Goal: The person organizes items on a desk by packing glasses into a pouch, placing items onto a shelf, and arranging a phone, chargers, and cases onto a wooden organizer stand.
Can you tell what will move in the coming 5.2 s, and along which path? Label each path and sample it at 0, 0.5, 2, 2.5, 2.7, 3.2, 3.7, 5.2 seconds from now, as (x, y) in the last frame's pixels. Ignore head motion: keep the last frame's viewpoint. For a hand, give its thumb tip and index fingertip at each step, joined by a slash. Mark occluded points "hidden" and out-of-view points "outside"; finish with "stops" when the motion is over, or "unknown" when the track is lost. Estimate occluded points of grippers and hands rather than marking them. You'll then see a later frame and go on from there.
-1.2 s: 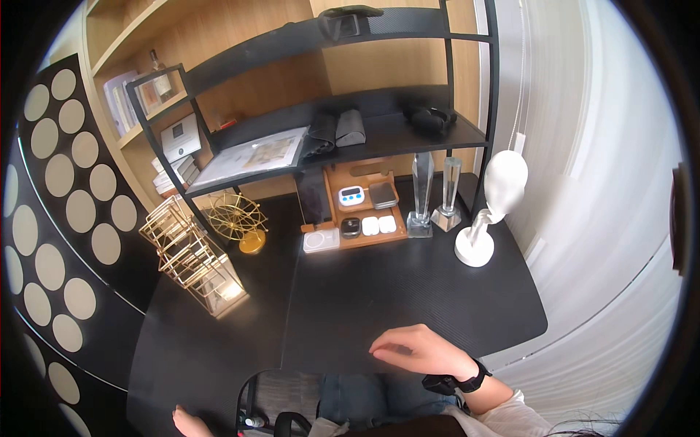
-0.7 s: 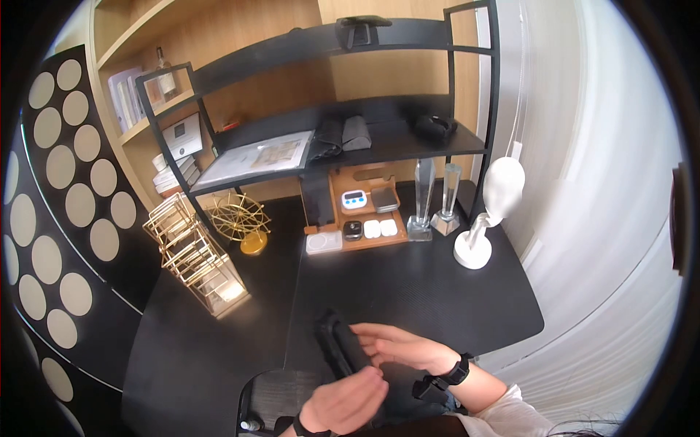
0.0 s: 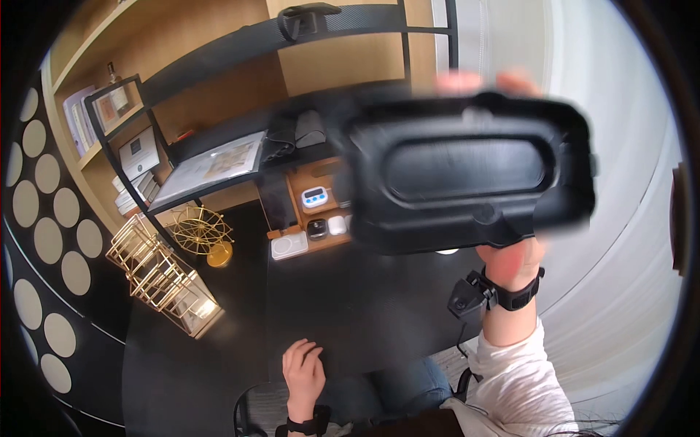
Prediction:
black plastic camera cover: (468, 173) (375, 210) (450, 151) (384, 277) (375, 304) (375, 340) (362, 351) (191, 404)
left hand: (315, 357)/(321, 351) (311, 355)/(312, 346) (320, 342)/(323, 335) (312, 357)/(313, 350) (310, 357)/(313, 350) (316, 356)/(313, 346) (354, 371)/(333, 339) (199, 406)/(183, 415)
right hand: (527, 289)/(506, 105) (511, 254)/(507, 124) (470, 227)/(483, 180) (383, 321)/(398, 238) (373, 339)/(381, 271) (369, 362)/(377, 324) (367, 368)/(372, 331) (372, 350)/(363, 346)

